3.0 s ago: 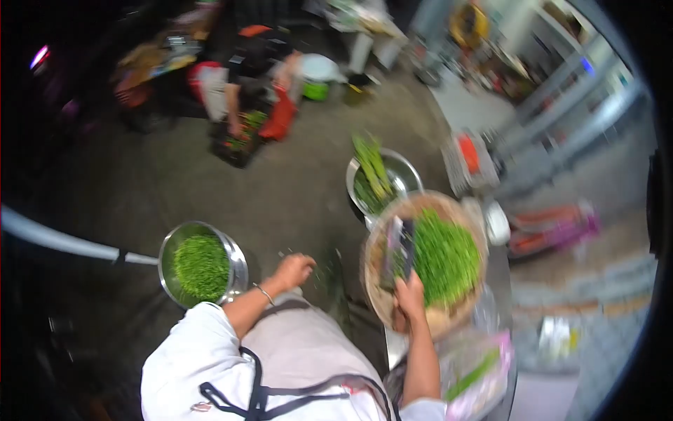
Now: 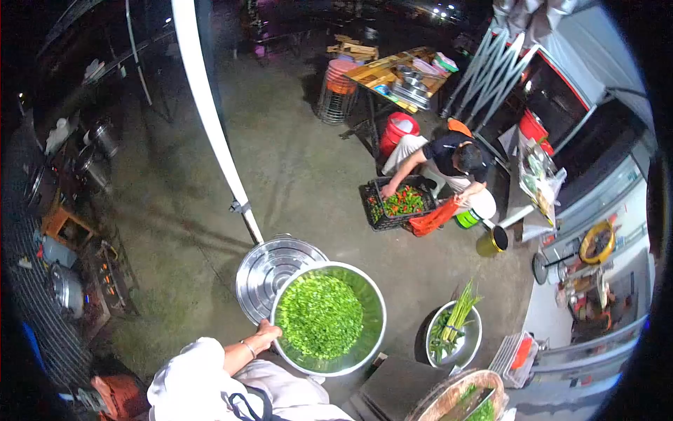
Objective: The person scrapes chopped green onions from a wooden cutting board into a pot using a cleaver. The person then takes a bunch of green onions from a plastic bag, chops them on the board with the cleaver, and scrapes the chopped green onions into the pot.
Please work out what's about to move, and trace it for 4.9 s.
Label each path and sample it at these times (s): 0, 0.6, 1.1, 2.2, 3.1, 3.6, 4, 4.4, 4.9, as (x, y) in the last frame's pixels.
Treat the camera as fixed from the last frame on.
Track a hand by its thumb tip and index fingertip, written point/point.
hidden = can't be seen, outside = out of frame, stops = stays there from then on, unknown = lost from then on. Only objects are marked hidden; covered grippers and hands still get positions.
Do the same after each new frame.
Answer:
cleaver with wooden handle: (473, 404) outside outside outside outside outside outside outside (500, 396)
steel pot of chopped greens: (328, 319) (385, 380) (372, 371) (385, 380) (380, 371) (386, 376) (387, 378) (384, 375) (379, 366)
pile of chopped green onions: (475, 406) (475, 406) (475, 406) (470, 414) (459, 405) (459, 404) (461, 404) (465, 404) (459, 399)
left hand: (279, 333)/(274, 328) (333, 367)/(331, 361) (333, 361)/(337, 350) (345, 354)/(351, 349) (349, 349)/(354, 342) (350, 351)/(355, 346) (349, 355)/(354, 350) (349, 355)/(355, 345) (342, 349)/(345, 345)
right hand: outside/(458, 420) outside outside outside outside outside outside outside (492, 416)/(495, 414)

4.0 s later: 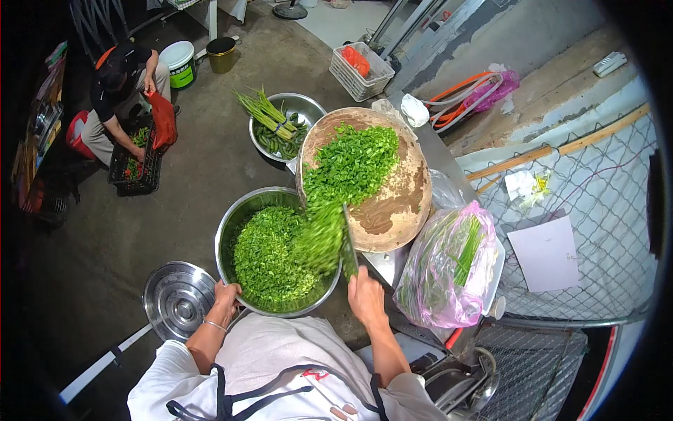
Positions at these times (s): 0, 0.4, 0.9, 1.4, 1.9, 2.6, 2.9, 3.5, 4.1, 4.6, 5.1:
cleaver with wooden handle: (348, 242) (417, 161) (368, 121) (301, 187) (402, 142) (300, 201) (390, 158) (345, 223) (327, 190) (300, 207) (356, 176)
steel pot of chopped greens: (278, 253) (277, 250) (271, 248) (270, 247) (271, 248) (271, 248) (272, 249) (272, 251) (268, 249) (263, 254) (202, 297)
pile of chopped green onions: (345, 177) (351, 168) (345, 168) (331, 201) (351, 184) (326, 214) (351, 198) (325, 217) (317, 190) hidden hidden
left hand: (239, 289)/(237, 280) (239, 290)/(232, 279) (236, 291)/(234, 285) (234, 287)/(232, 279) (236, 289)/(234, 283) (237, 289)/(234, 283) (240, 292)/(237, 284) (241, 293)/(237, 285) (239, 290)/(235, 281) (241, 296)/(238, 288) (218, 339)/(216, 340)
right hand: (354, 275)/(361, 276) (426, 188)/(429, 185) (393, 138)/(392, 132) (337, 174)/(324, 171) (415, 163)/(416, 157) (341, 193)/(328, 188) (409, 184)/(407, 175) (355, 261)/(359, 255) (351, 214)/(349, 206) (328, 232)/(329, 228) (363, 208)/(366, 211)

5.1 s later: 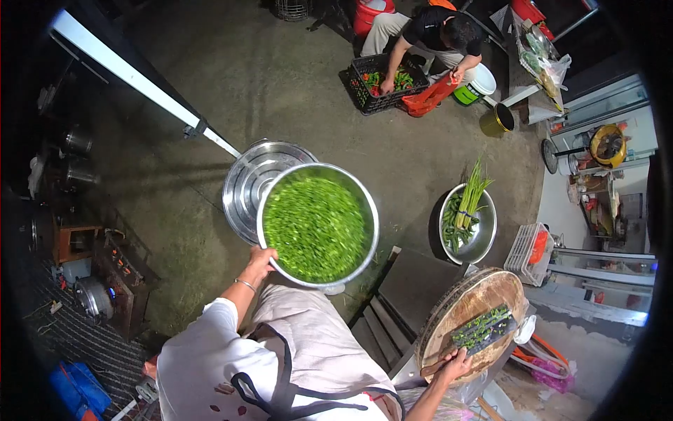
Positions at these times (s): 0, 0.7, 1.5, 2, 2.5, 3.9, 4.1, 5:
cleaver with wooden handle: (484, 329) (499, 350) (500, 343) stops
steel pot of chopped greens: (318, 225) (272, 194) (311, 235) stops
left hand: (276, 254)/(272, 249) (264, 239)/(264, 241) (299, 228)/(299, 227) (347, 237)/(348, 237) (391, 260)/(392, 254) outside outside outside/(447, 417)
right hand: (465, 348)/(462, 351) (487, 359)/(484, 361) (481, 361)/(495, 360) outside outside outside outside outside

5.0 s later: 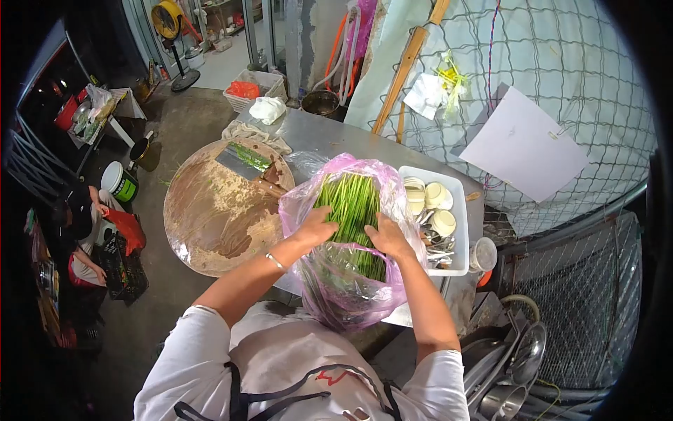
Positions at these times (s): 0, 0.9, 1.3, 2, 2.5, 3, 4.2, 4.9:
bunch of long green onions: (350, 216) (341, 210) (332, 210) (363, 227) (365, 224) (320, 239) (302, 230) (312, 227)
left hand: (334, 225)/(328, 208) (345, 230)/(341, 210) (332, 232)/(320, 213) (368, 248)/(358, 218) (366, 247)/(337, 212) (324, 267)/(325, 231) (302, 241)/(305, 222) (306, 243)/(315, 226)
right hand: (366, 227)/(378, 215) (336, 224)/(346, 212) (343, 221)/(358, 218) (396, 217)/(376, 215) (394, 212)/(374, 213) (351, 229)/(342, 233) (314, 238)/(335, 222) (332, 224)/(341, 220)

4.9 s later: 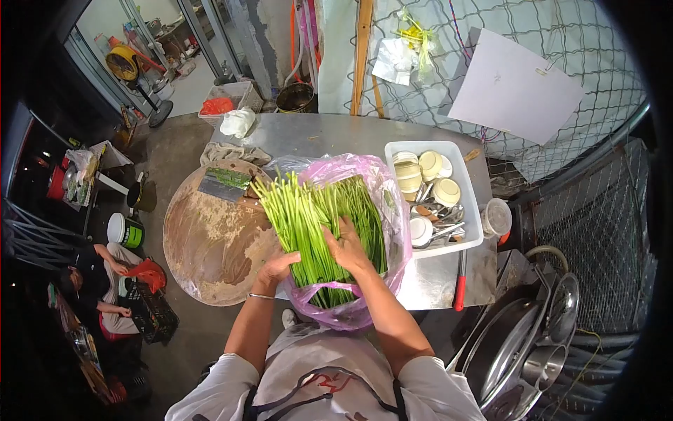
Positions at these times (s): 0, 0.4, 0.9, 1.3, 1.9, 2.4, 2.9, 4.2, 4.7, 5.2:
bunch of long green onions: (302, 238) (278, 252) (298, 251) (373, 235) (353, 236) (387, 264) (381, 308) (63, 232) (163, 246) (183, 251)
left hand: (299, 257)/(306, 235) (273, 252)/(282, 235) (294, 271)/(299, 241) (358, 260)/(352, 210) (345, 248)/(342, 211) (371, 304)/(349, 238) (346, 355)/(324, 262) unknown
right hand: (320, 231)/(332, 222) (293, 265)/(311, 234) (314, 244)/(316, 224) (406, 236)/(388, 226) (374, 241)/(371, 222) (374, 296)/(380, 250) (352, 321)/(384, 254) (47, 228)/(47, 163) (158, 241)/(184, 225) (188, 247)/(213, 264)

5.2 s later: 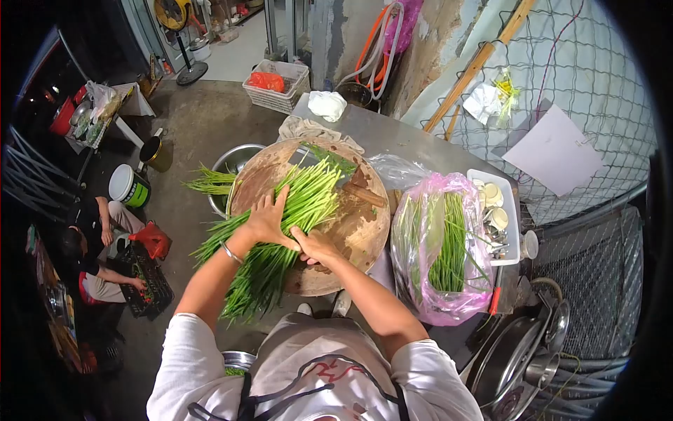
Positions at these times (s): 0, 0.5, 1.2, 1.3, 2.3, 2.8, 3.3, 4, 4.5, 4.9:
cleaver with wooden handle: (325, 162) (325, 162) (325, 162) (325, 162) (330, 158) (317, 161) (361, 154) (360, 176) (365, 175) (340, 172)
bunch of long green onions: (278, 229) (268, 231) (252, 244) (252, 245) (272, 221) (270, 229) (268, 231) (271, 227) (271, 230) (268, 233)
left hand: (293, 248)/(283, 185) (302, 247)/(283, 187) (301, 251)/(285, 201) (301, 252)/(285, 201) (299, 236)/(276, 176) (309, 235)/(277, 175) (313, 233)/(287, 170) (310, 241)/(304, 242) (321, 221)/(318, 190) (318, 242)/(298, 187)
right hand: (292, 226)/(306, 249) (356, 200)/(357, 178) (232, 195)/(232, 197) (234, 195)/(235, 196) (357, 175)/(365, 162) (348, 181)/(352, 175) (378, 179)/(381, 176) (383, 205)/(387, 203) (382, 217)/(386, 202) (359, 206)/(356, 191)

